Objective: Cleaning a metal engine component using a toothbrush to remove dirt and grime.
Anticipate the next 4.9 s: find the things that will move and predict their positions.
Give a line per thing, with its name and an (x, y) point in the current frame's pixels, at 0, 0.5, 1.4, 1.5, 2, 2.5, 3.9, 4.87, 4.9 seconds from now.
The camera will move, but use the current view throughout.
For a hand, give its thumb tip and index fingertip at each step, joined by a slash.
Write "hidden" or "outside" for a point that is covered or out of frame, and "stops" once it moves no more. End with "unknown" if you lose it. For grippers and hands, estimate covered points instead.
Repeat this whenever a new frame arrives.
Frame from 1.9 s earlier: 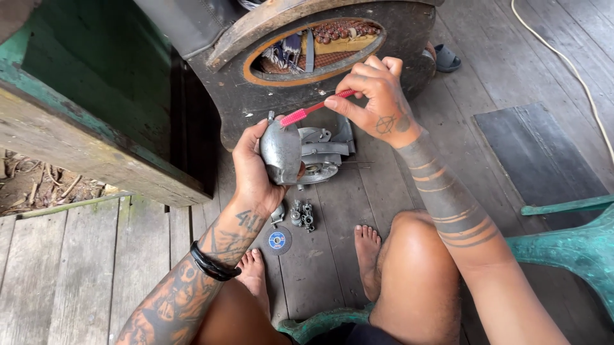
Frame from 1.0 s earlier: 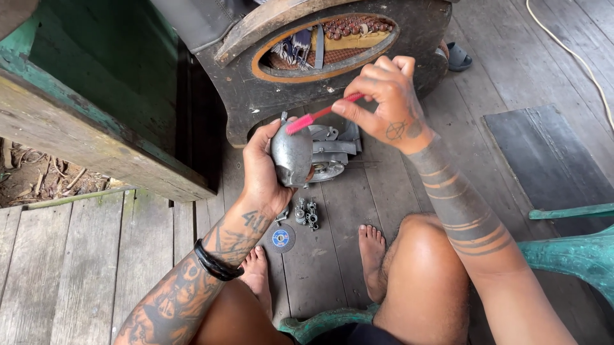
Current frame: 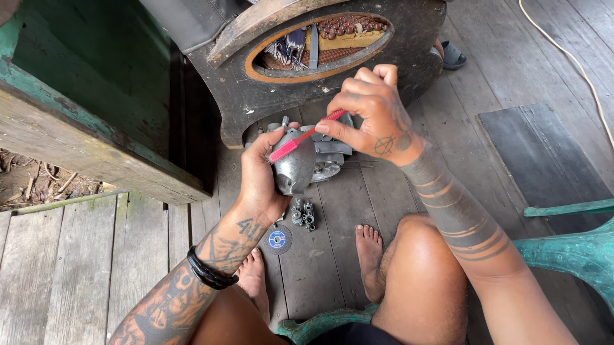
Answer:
red and pink toothbrush: (308, 135) (322, 116) (323, 116) (314, 137) (319, 118) (317, 122) (309, 147) (311, 157) (311, 155)
left hand: (273, 131)/(295, 126) (264, 128)/(290, 123) (270, 131)/(284, 121) (269, 132)/(285, 125) (264, 131)/(286, 126) (264, 124)/(286, 126) (263, 135)/(281, 127) (266, 138)/(286, 125) (266, 138)/(286, 125)
right hand: (313, 128)/(333, 122) (326, 113)/(347, 108) (328, 113)/(349, 106) (319, 132)/(339, 122) (326, 115)/(346, 111) (324, 119)/(343, 115) (316, 142)/(330, 135) (319, 147)/(336, 139) (317, 151)/(333, 144)

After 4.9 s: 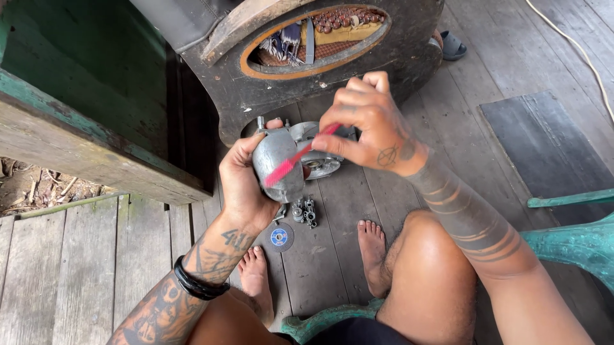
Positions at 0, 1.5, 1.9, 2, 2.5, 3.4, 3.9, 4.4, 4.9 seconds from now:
red and pink toothbrush: (304, 151) (308, 151) (304, 151) (315, 117) (302, 152) (302, 158) (311, 123) (305, 158) (311, 137)
left hand: (258, 136)/(278, 122) (259, 138)/(279, 125) (260, 141)/(275, 127) (260, 140)/(275, 126) (259, 141)/(285, 130) (260, 132)/(289, 132) (262, 133)/(296, 136) (261, 136)/(288, 134) (263, 136)/(293, 135)
right hand: (309, 148)/(326, 139) (314, 144)/(329, 132) (312, 139)/(328, 131) (322, 115)/(338, 110) (308, 148)/(324, 135) (310, 155)/(324, 139) (319, 117)/(337, 115) (308, 157)/(327, 142) (319, 132)/(337, 128)

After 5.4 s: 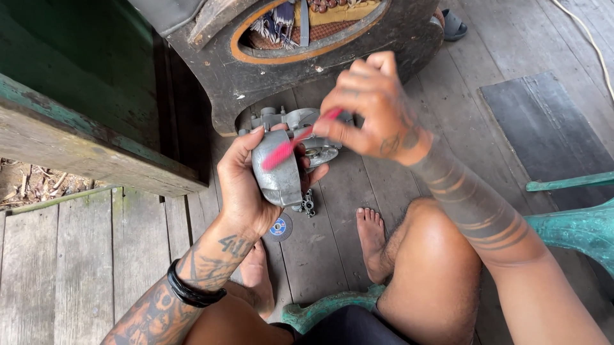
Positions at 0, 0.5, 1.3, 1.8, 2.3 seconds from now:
red and pink toothbrush: (304, 135) (300, 155) (307, 125) (302, 157) (312, 121)
left hand: (255, 130)/(282, 125) (260, 137)/(283, 128) (259, 139)/(288, 131) (264, 143)/(287, 135) (262, 141)/(294, 138)
right hand: (311, 131)/(328, 121) (306, 153)/(322, 138) (314, 121)/(331, 114) (310, 151)/(324, 138) (322, 117)/(337, 113)

